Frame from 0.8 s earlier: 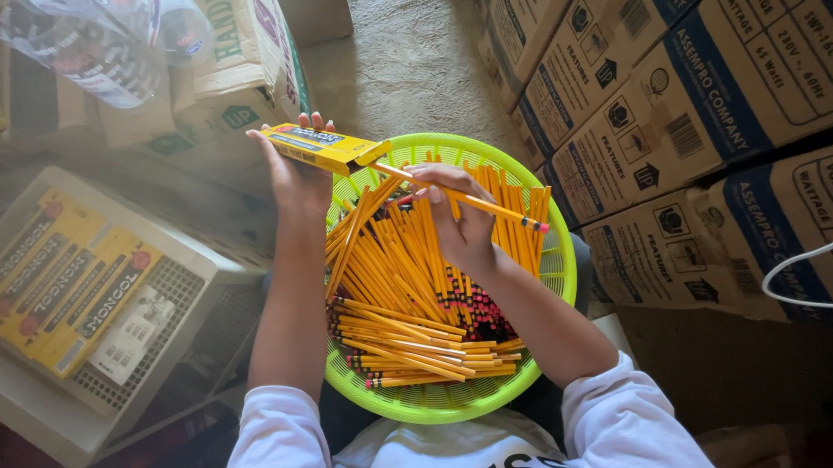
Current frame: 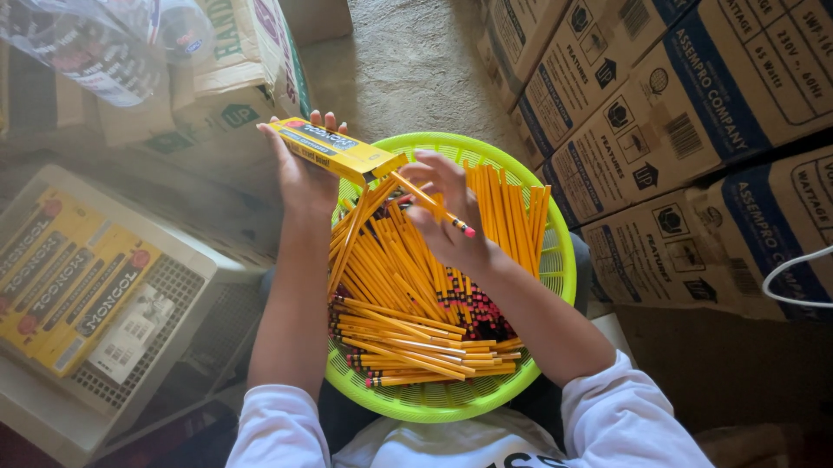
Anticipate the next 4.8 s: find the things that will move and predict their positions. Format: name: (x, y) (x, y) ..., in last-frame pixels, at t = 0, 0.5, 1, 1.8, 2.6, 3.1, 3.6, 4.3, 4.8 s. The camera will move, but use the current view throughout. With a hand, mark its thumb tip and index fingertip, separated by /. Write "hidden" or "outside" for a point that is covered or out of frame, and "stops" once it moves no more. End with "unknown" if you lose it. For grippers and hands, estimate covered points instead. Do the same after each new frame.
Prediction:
yellow pencil with pink eraser: (414, 190) (391, 177) hidden hidden hidden hidden hidden hidden hidden
right hand: (411, 199)/(416, 166) (420, 197)/(426, 184) (391, 196)/(383, 177) (387, 199)/(392, 186) (384, 205)/(379, 187) (377, 255)/(365, 216) (379, 257)/(370, 234) (381, 285)/(362, 280) (389, 243)/(371, 245)

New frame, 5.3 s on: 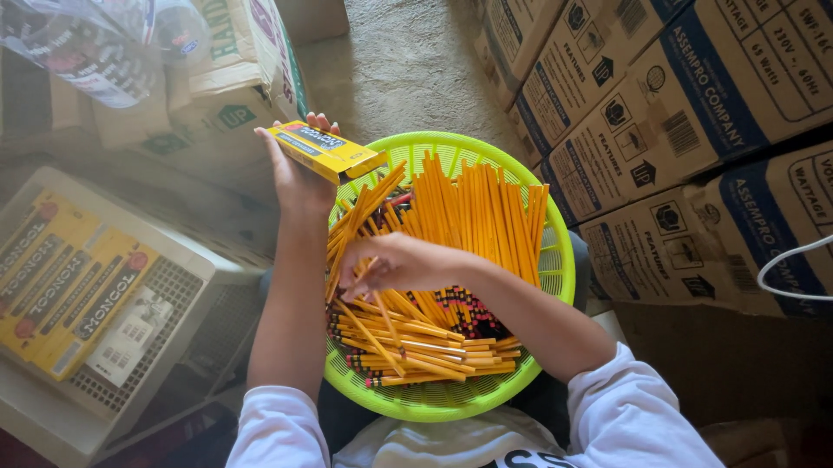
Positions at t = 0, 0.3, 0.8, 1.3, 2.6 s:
yellow pencil with pink eraser: (380, 302) (386, 310) (363, 288) (438, 213) (435, 230)
right hand: (362, 287)/(347, 277) (375, 320)/(359, 310) (398, 328)/(378, 327) (404, 206)/(403, 200) (405, 222)/(395, 211)

